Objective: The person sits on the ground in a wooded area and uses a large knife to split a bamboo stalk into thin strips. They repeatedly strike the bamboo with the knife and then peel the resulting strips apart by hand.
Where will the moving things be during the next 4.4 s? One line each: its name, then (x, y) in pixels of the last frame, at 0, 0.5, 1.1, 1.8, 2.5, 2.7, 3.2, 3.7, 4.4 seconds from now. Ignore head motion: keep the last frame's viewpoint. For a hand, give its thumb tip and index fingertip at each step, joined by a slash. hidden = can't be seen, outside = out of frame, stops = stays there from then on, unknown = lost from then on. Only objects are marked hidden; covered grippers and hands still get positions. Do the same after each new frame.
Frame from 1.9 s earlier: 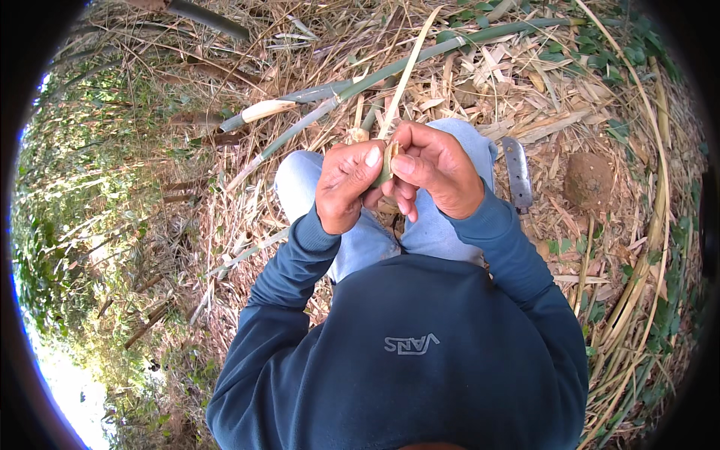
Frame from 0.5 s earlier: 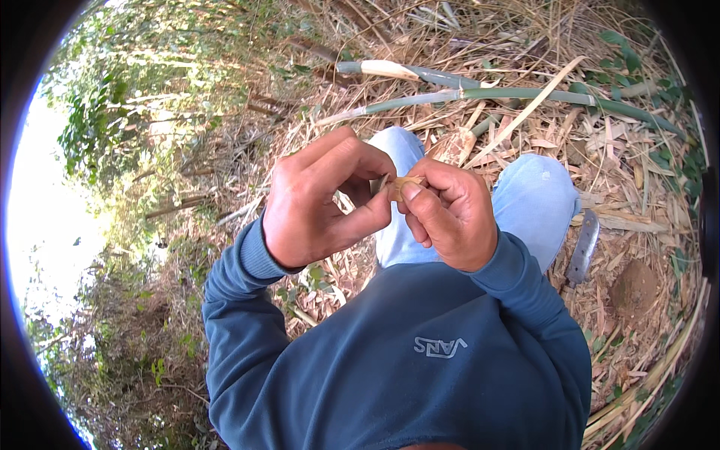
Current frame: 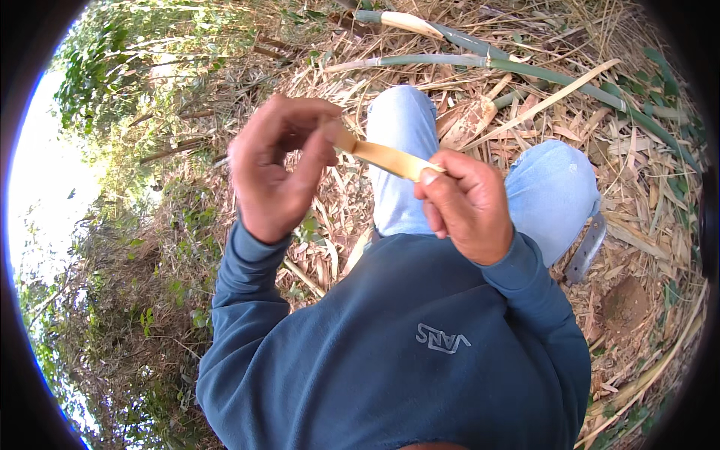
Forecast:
long split bamboo strip: (369, 152) (426, 157) (367, 118) (341, 73) (506, 79) (526, 109) (630, 99) (611, 185) (488, 262)
left hand: (325, 118)/(324, 105) (410, 167)/(418, 142) (318, 62)/(313, 49) (146, 28)/(152, 17) unknown
right hand: (429, 170)/(425, 193) (442, 158)/(433, 185) (468, 155)/(459, 178) (574, 188)/(562, 207) (638, 123)/(600, 64) (640, 121)/(615, 91) unknown

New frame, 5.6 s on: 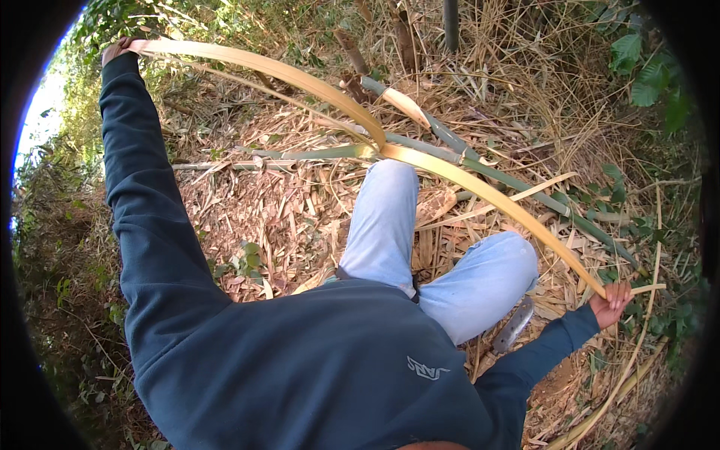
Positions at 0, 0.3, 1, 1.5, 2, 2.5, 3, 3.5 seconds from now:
long split bamboo strip: (385, 150) (405, 124) (492, 153) (584, 206) (570, 192) (508, 209) (466, 216) (458, 206)
right hand: (632, 293)/(626, 296) (601, 233)/(587, 207) (553, 144)/(542, 139) (651, 226)/(636, 217) (631, 292)/(623, 253) (560, 276)/(532, 262) (513, 261)/(484, 255) (498, 264)/(469, 257)

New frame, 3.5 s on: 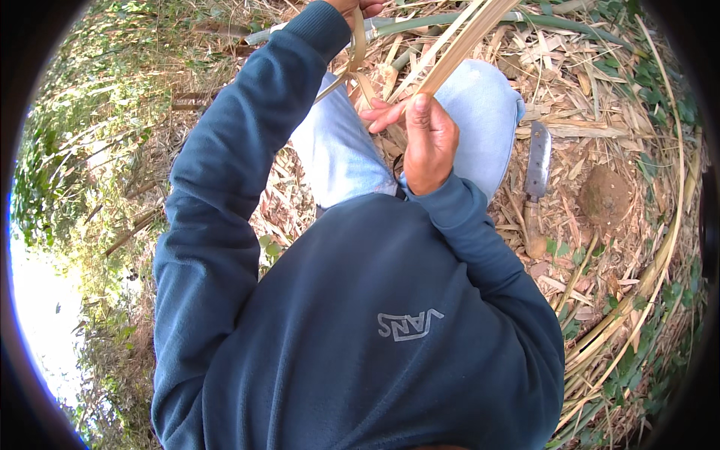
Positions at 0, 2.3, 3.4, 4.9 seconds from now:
long split bamboo strip: (356, 74) outside outside (552, 108)
right hand: (424, 100)/(389, 117) outside unknown

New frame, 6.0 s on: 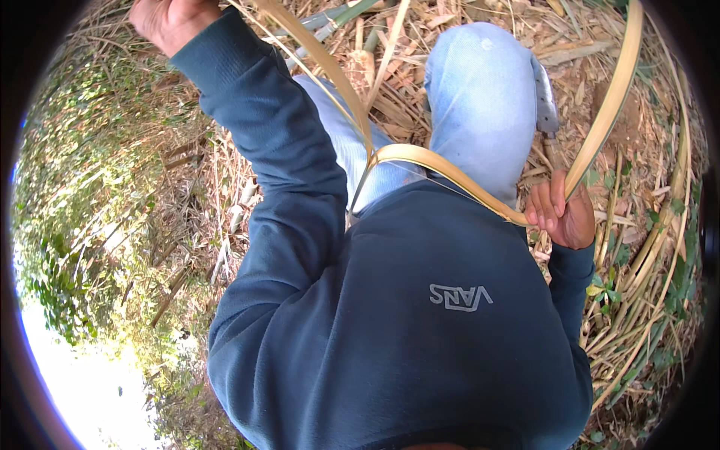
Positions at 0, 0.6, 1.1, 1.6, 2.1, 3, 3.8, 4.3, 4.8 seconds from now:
long split bamboo strip: (376, 156) (378, 121) (343, 85) (280, 30) (337, 37) (367, 73) (438, 69) (431, 43) (387, 85)
right hand: (576, 173)/(562, 210) (646, 93)/(623, 60) (344, 12)/outside outside outside outside/(378, 9) outside outside outside

